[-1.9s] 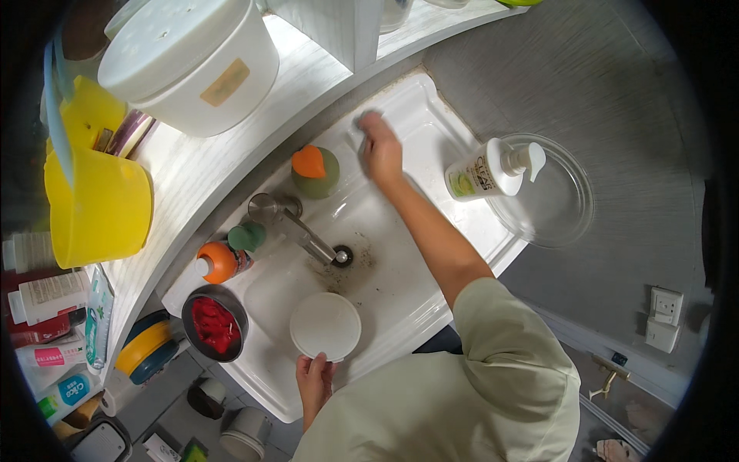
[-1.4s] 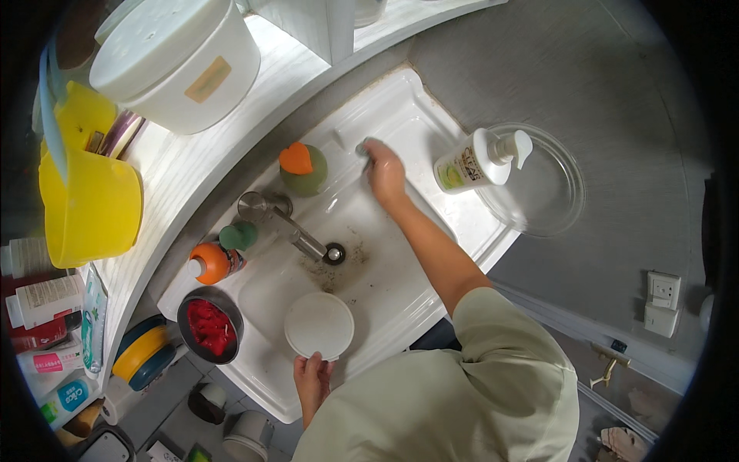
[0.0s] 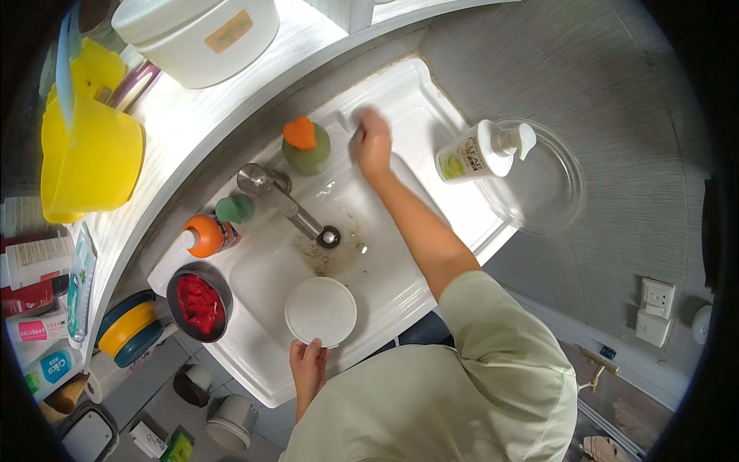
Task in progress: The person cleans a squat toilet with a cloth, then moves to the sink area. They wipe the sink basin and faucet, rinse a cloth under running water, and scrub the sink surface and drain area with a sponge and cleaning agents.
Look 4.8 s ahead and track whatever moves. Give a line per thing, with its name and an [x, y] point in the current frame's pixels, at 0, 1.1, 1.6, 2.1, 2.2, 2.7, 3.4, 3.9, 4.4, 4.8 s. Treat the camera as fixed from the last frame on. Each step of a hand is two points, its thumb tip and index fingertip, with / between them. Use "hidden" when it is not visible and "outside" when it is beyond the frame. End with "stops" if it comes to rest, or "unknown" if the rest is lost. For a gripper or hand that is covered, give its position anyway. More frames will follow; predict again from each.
small gray-green cloth: [359, 115] [449, 258] [474, 260] [475, 241] [474, 223] [426, 146] [452, 236] [458, 224] [434, 266] [413, 287]
white lidded tub: [320, 312] [405, 111] [424, 105] stops
white pump bottle: [477, 152] [477, 152] [477, 152] [477, 154] [462, 167] [351, 265] [376, 220] [441, 152] [465, 155] [465, 155]
left hand: [314, 341]/[312, 338] [394, 137]/[390, 141] [446, 177]/[418, 155] [472, 186]/[443, 147] [461, 205]/[423, 165] [381, 286]/[361, 267] [402, 248]/[371, 222] [453, 185]/[424, 149] [435, 198]/[416, 169] [347, 301]/[346, 291]
right hand: [370, 126]/[363, 114] [454, 263]/[442, 250] [477, 265]/[471, 248] [478, 247]/[471, 231] [475, 231]/[469, 215] [434, 158]/[434, 139] [462, 238]/[448, 226] [463, 238]/[458, 226] [442, 277]/[437, 269] [419, 299]/[416, 294]

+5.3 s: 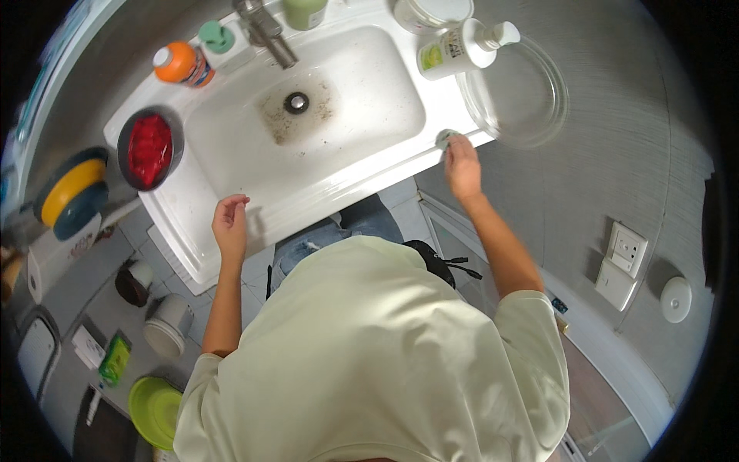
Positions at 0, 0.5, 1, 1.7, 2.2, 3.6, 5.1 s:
small gray-green cloth: [445, 140] [381, 168] [249, 237] [179, 253] [193, 197] [198, 195] [150, 204]
dark bowl with red contents: [150, 148] [150, 148] [150, 148] [150, 148] [150, 148] [155, 319] [168, 309]
left hand: [240, 205]/[242, 198] [239, 281]/[238, 276] [245, 322]/[242, 318] [215, 321]/[213, 318] [158, 202]/[160, 190] [180, 338]/[176, 323] [195, 332]/[189, 314]
right hand: [445, 150]/[444, 142] [391, 179]/[379, 171] [256, 236]/[246, 232] [193, 249]/[185, 255] [207, 194]/[196, 194] [207, 188]/[192, 186] [159, 202]/[152, 202]

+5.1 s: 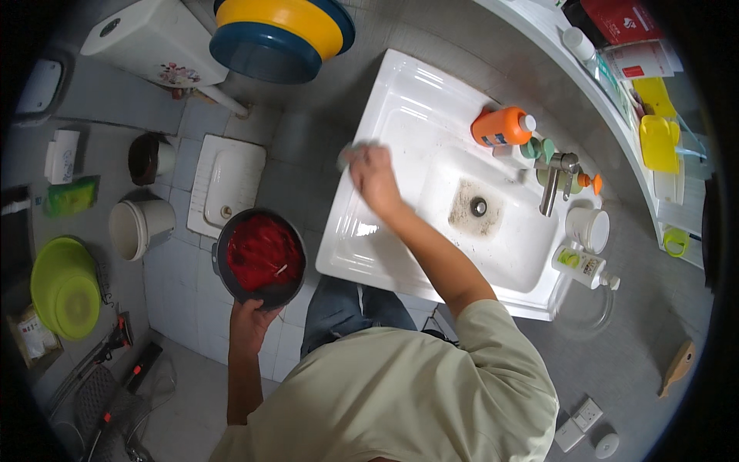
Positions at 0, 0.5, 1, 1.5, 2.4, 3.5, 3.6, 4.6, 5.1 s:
small gray-green cloth: [349, 155] [414, 119] [450, 141] [464, 176] [497, 212] [479, 207] [479, 208] [555, 200] [534, 174]
dark bowl with red contents: [261, 259] [268, 229] [288, 217] [372, 173] [416, 149] stops
green bottle with orange pump: [576, 181] [576, 181] [576, 181] [576, 181] [576, 181] [576, 181] [576, 181] [565, 207] [532, 274]
left hand: [259, 303]/[253, 275] [263, 273]/[257, 248] [270, 262]/[264, 234] [337, 212]/[337, 181] [434, 225]/[430, 221] [561, 182]/[551, 187] [562, 182]/[553, 189] [558, 217]/[564, 188] [522, 290]/[535, 255]
right hand: [359, 165]/[354, 157] [423, 130]/[426, 110] [446, 144]/[449, 132] [466, 177]/[466, 165] [500, 205]/[500, 198] [493, 186]/[487, 188] [494, 187]/[487, 189] [552, 202]/[559, 199] [533, 178]/[533, 171]

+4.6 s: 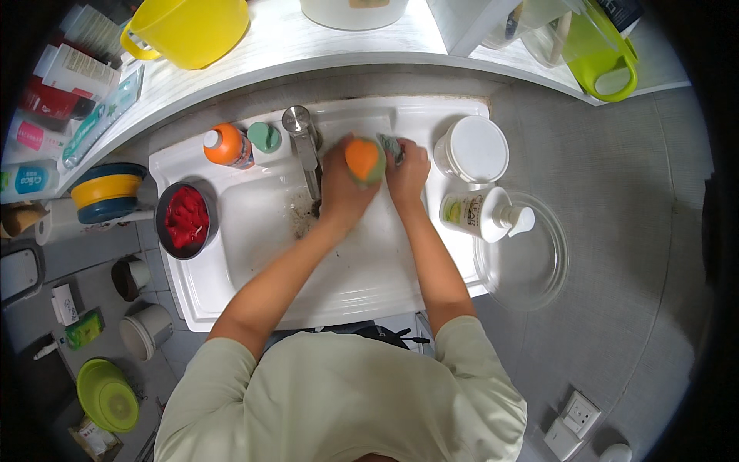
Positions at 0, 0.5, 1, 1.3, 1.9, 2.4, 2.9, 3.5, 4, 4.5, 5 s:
small gray-green cloth: [393, 149] [354, 138] [367, 139] [364, 132] [374, 124] [347, 128] [373, 123] [348, 153] [338, 158] [346, 154] [348, 213]
green bottle with orange pump: [364, 161] [336, 275] [318, 287] [309, 285] [302, 277] [296, 277] [291, 279] [297, 281] [296, 284] [305, 272] [374, 128]
left hand: [376, 175]/[352, 137] [348, 295]/[336, 249] [328, 307]/[317, 263] [321, 306]/[309, 260] [314, 298]/[301, 252] [308, 299]/[296, 253] [302, 301]/[288, 256] [305, 304]/[291, 259] [305, 307]/[290, 262] [317, 301]/[307, 242] [389, 154]/[369, 113]
right hand: [391, 154]/[398, 143] [356, 143]/[351, 136] [366, 154]/[364, 139] [355, 154]/[353, 141] [372, 136]/[376, 124] [344, 141]/[345, 135] [366, 133]/[369, 125] [341, 167]/[332, 152] [339, 169]/[333, 161] [332, 170]/[331, 156] [355, 196]/[346, 191]

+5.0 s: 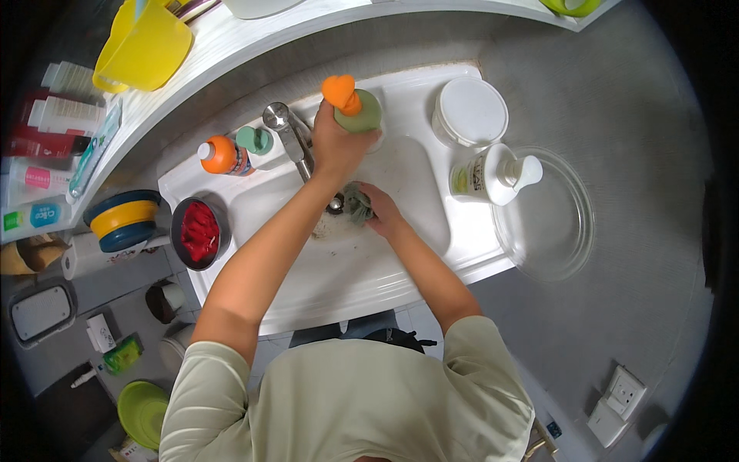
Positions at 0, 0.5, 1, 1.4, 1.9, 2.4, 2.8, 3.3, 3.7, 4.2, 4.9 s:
small gray-green cloth: [357, 203] [367, 193] [388, 155] [414, 171] [433, 225] [406, 248] [441, 226] [411, 229] [382, 221] [368, 194] [351, 196]
left hand: [377, 133]/[349, 97] [366, 116]/[341, 77] [299, 285]/[306, 282] [295, 306]/[299, 302] [279, 313]/[283, 309] [350, 266]/[353, 255] [447, 177]/[450, 165] [312, 221]/[320, 213] [298, 243]/[303, 231] [285, 155]/[298, 150] [318, 170]/[333, 170]
right hand: [360, 184]/[351, 182] [368, 179]/[362, 175] [390, 169]/[387, 162] [421, 183]/[419, 171] [441, 235]/[433, 230] [409, 235]/[402, 230] [441, 217]/[448, 195] [414, 231]/[413, 220] [392, 229]/[384, 223] [359, 185]/[364, 183] [325, 180]/[328, 174]

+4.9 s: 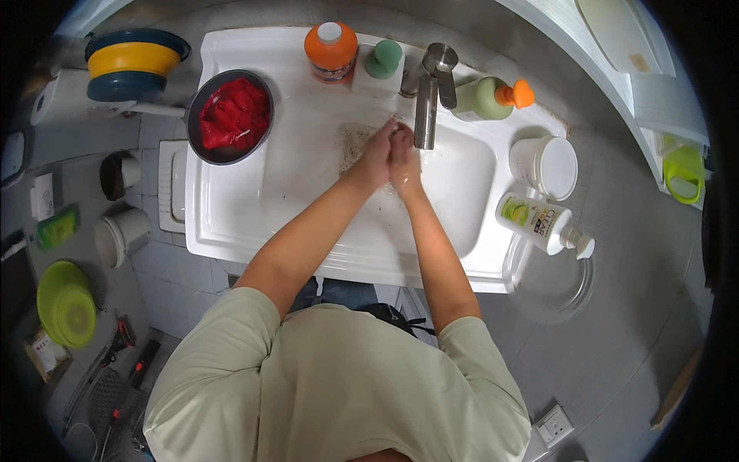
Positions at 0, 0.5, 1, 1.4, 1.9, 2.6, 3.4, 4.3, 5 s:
small gray-green cloth: [408, 162] [395, 157] [422, 151] [439, 149] [422, 206] [357, 210] [306, 144] [393, 158] [322, 182]
dark bowl with red contents: [231, 117] [231, 117] [231, 117] [231, 117] [231, 117] [231, 117] [231, 117] [223, 127] [158, 191]
left hand: [393, 121]/[405, 128] [390, 139]/[400, 142] [357, 182]/[360, 178] [307, 203]/[313, 199] [270, 222]/[276, 218] [256, 235]/[261, 231] [230, 230]/[234, 221] [213, 165]/[217, 149] [158, 234]/[162, 218]
right hand: [398, 135]/[398, 130] [396, 158]/[397, 152] [424, 158]/[426, 148] [435, 160]/[435, 151] [425, 218]/[423, 211] [363, 218]/[355, 210] [307, 149]/[309, 139] [406, 146]/[393, 145] [320, 185]/[316, 170]

